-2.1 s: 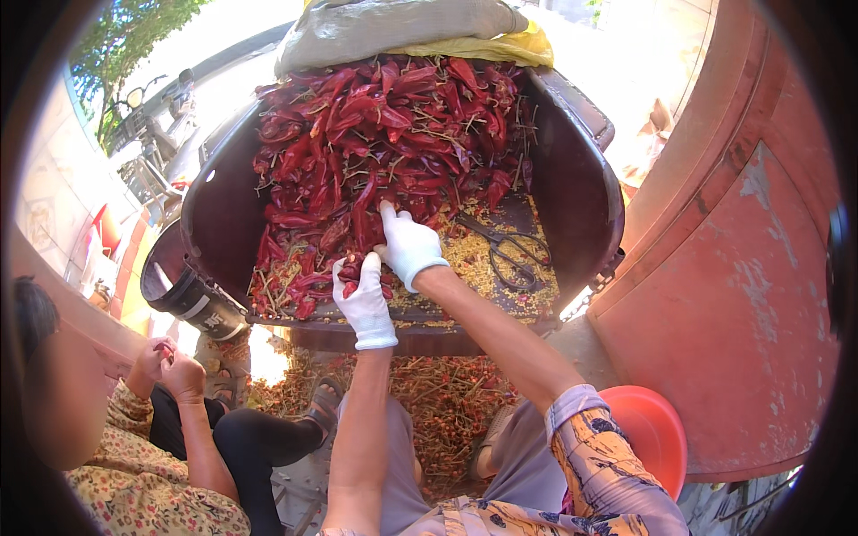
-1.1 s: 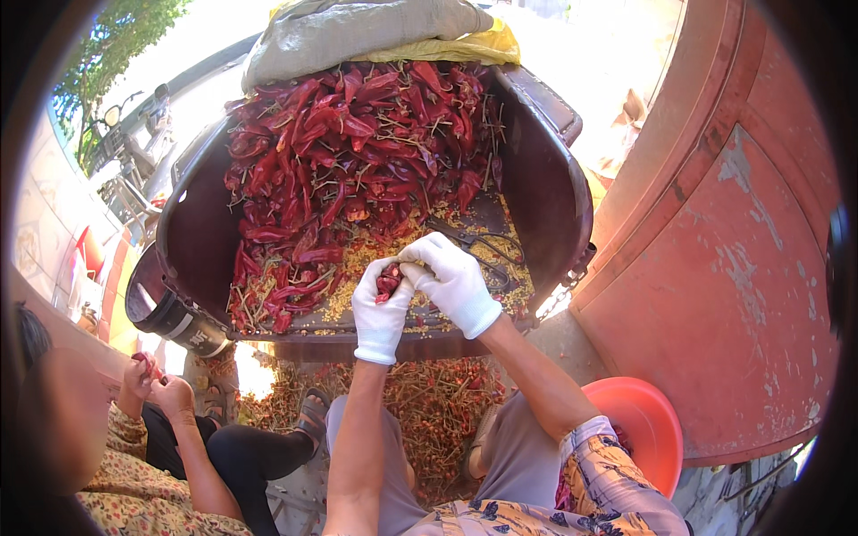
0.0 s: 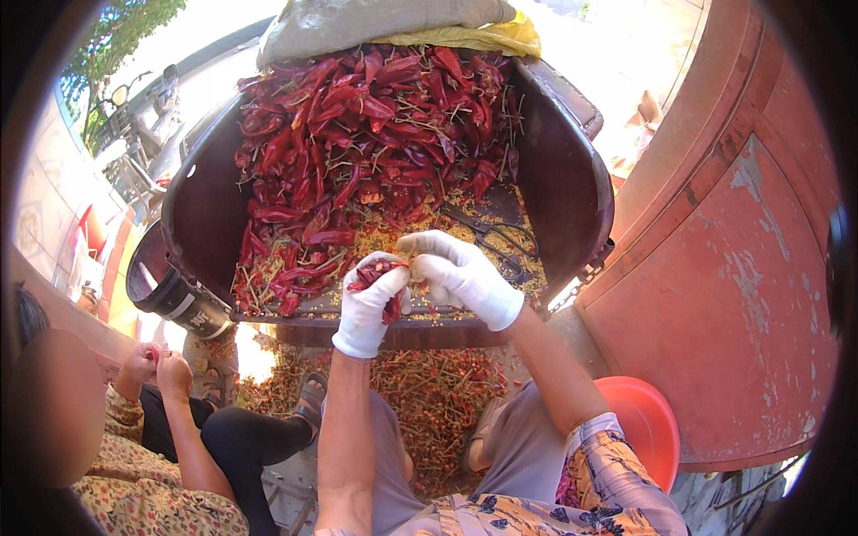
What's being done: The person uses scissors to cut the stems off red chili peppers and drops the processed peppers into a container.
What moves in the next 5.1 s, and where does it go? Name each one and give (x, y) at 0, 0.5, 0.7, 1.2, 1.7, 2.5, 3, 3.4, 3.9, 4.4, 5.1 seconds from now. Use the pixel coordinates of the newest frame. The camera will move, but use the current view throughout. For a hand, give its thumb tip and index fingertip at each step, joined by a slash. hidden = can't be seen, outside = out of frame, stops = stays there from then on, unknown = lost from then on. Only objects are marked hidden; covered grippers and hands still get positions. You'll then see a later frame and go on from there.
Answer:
bunch of red chili peppers: (379, 281) (357, 293) (332, 277) (376, 275) (354, 278) (360, 270) (345, 271) (352, 273) (373, 271) (324, 279) (381, 267)
left hand: (400, 270)/(400, 267) (349, 264)/(357, 276) (310, 249)/(320, 252) (385, 254)/(383, 245) (347, 245)/(350, 252) (355, 246)/(366, 246) (322, 243)/(334, 245) (330, 246)/(340, 245) (374, 248)/(382, 238) (297, 254)/(306, 254) (398, 257)/(397, 246)
right hand: (419, 259)/(406, 252) (465, 219)/(447, 223) (443, 273)/(435, 274) (426, 258)/(424, 259) (429, 224)/(427, 215) (408, 251)/(405, 257) (409, 209)/(410, 207) (431, 260)/(432, 249) (398, 253)/(395, 257) (352, 234)/(353, 220) (427, 232)/(418, 230)

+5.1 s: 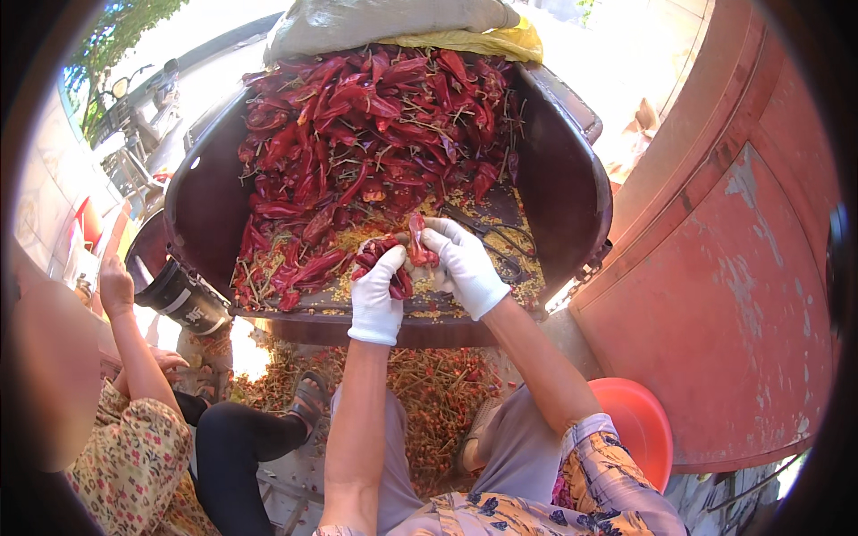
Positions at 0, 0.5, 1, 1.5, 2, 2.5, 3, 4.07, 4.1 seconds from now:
bunch of red chili peppers: (383, 264) (400, 258) (404, 271) (394, 263) (395, 258) (408, 260) (446, 269) (425, 268) (429, 269)
left hand: (400, 255)/(400, 244) (425, 257)/(414, 249) (426, 260)/(426, 262) (392, 250)/(401, 261) (399, 246)/(401, 248) (423, 252)/(421, 247) (468, 275)/(457, 261) (444, 269)/(440, 261) (447, 271)/(442, 263)
right hand: (430, 231)/(421, 229) (449, 233)/(440, 226) (437, 238)/(436, 244) (469, 226)/(456, 236) (445, 161)/(464, 147) (444, 159)/(447, 153) (433, 152)/(439, 157) (470, 252)/(460, 243) (476, 245)/(464, 237)

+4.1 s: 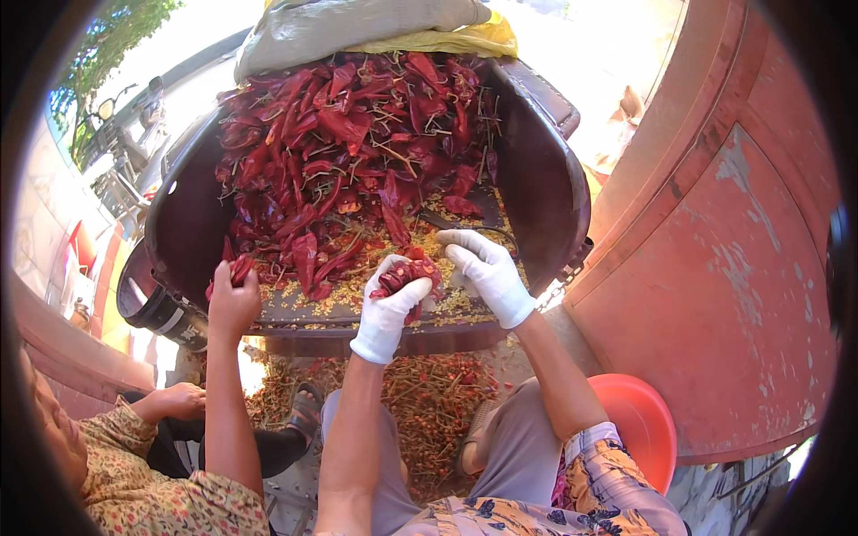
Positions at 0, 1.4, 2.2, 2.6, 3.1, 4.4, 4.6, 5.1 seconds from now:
bunch of red chili peppers: (406, 279) (376, 271) (377, 286) (276, 278) (314, 271) (390, 276) (388, 276) (381, 284)
left hand: (424, 279)/(419, 272) (399, 274)/(387, 257) (388, 295)/(389, 277) (251, 277)/(257, 260) (323, 258)/(323, 232) (411, 281)/(398, 242) (412, 286)/(410, 268) (405, 291)/(400, 276)
right hand: (452, 251)/(441, 243) (408, 257)/(409, 247) (420, 248)/(413, 257) (396, 265)/(394, 272) (394, 231)/(389, 215) (408, 248)/(402, 238) (409, 249)/(403, 234) (412, 247)/(403, 245)

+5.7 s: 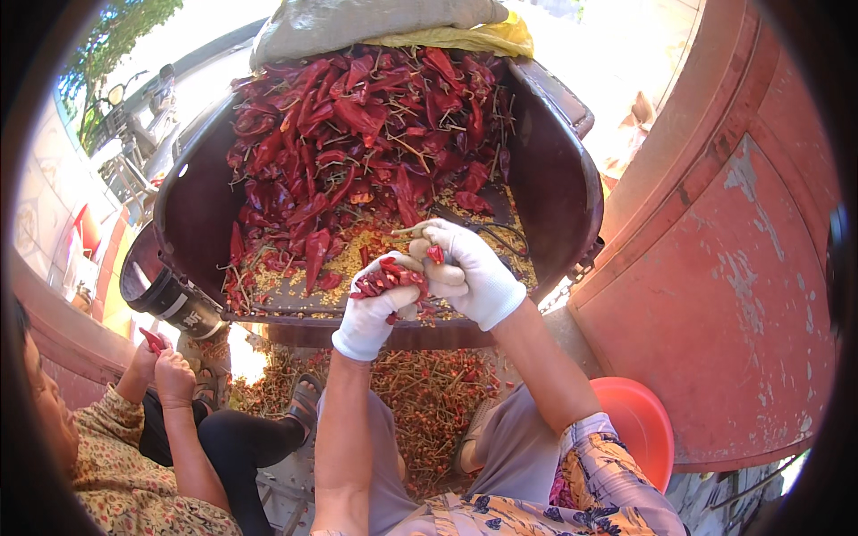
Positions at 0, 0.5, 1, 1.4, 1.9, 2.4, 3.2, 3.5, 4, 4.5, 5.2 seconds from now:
bunch of red chili peppers: (390, 280) (571, 327) (611, 446) hidden hidden hidden hidden hidden hidden hidden hidden
small bunch of red chili peppers: (316, 252) (316, 252) (316, 252) (316, 252) (320, 238) (364, 246) (378, 263) (384, 269) (388, 270) (303, 276) (363, 276)
left hand: (413, 290)/(415, 267) (594, 335)/(595, 322) (614, 464)/(623, 414) (377, 254)/(374, 253) (318, 249)/(316, 244) (369, 262)/(371, 243) (386, 267)/(387, 259) (386, 271)/(393, 266) (402, 274)/(404, 271) (323, 273)/(304, 268) (375, 264)/(381, 260)
right hand: (432, 233)/(420, 230) (311, 437)/(279, 401) (331, 527)/(295, 513) (456, 426)/(428, 421) (381, 258)/(378, 251) (392, 247)/(389, 227) (398, 263)/(397, 250) (408, 252)/(404, 256) (404, 246)/(399, 250) (398, 279)/(401, 290) (392, 265)/(385, 256)

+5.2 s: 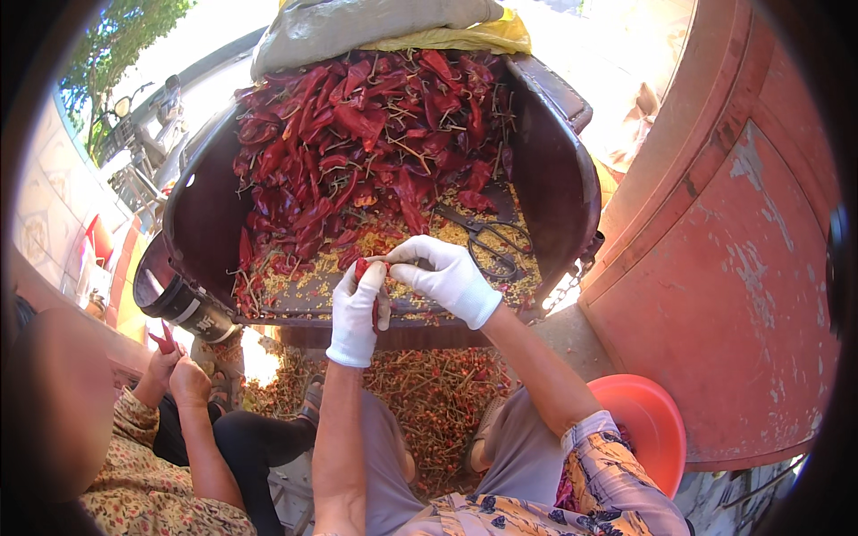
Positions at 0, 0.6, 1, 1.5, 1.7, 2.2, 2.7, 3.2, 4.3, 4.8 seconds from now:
black metal scissors: (475, 229) (473, 229) (473, 231) (470, 222) (468, 221) (401, 279) (401, 282) (398, 283) (417, 248) (417, 256)
small bunch of red chili peppers: (367, 277) (366, 297) (378, 294) (379, 294) (375, 293) (360, 297) (367, 305) (364, 307) (323, 293) (347, 264)
left hand: (379, 265)/(386, 261) (376, 278)/(372, 264) (383, 271)/(380, 257) (383, 270)/(381, 262) (373, 267)/(372, 260) (357, 273)/(354, 261) (373, 280)/(368, 269) (368, 279)/(367, 274) (301, 265)/(314, 259) (356, 258)/(349, 249)
right hand: (395, 266)/(389, 257) (481, 257)/(486, 233) (485, 251)/(493, 220) (480, 250)/(491, 216) (458, 249)/(455, 226) (406, 305)/(402, 272) (409, 304)/(408, 272) (407, 307)/(409, 282) (408, 273)/(411, 261) (405, 275)/(413, 269)

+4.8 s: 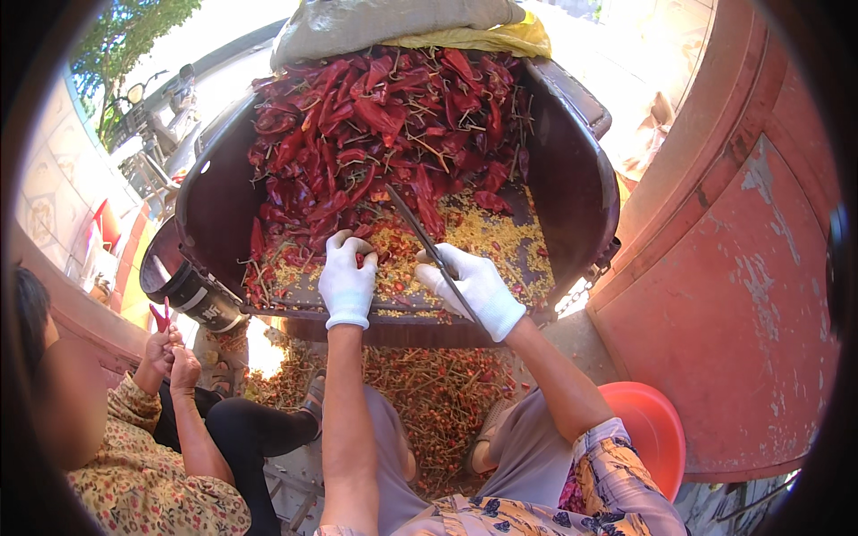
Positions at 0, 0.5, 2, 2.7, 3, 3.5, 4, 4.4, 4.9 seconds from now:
black metal scissors: (434, 253) (436, 252) (416, 277) (411, 285) (412, 290) (400, 288) (409, 289) (409, 298) (418, 330)
small bunch of red chili peppers: (361, 259) (365, 260) (364, 303) (359, 307) (356, 307) (360, 305) (356, 305) (350, 313) (343, 326)
left hand: (370, 254)/(363, 244) (375, 257)/(364, 246) (382, 280)/(381, 278) (382, 285)/(382, 280) (376, 286)/(376, 283) (364, 289)/(365, 279) (372, 288)/(375, 281) (365, 293)/(367, 288) (352, 314)/(358, 298)
right hand: (421, 272)/(428, 266) (422, 270)/(436, 275) (415, 308)/(424, 275) (412, 311)/(426, 286) (407, 314)/(421, 298) (405, 313)/(406, 323) (409, 317)/(419, 287) (403, 322)/(413, 298) (415, 361)/(400, 325)

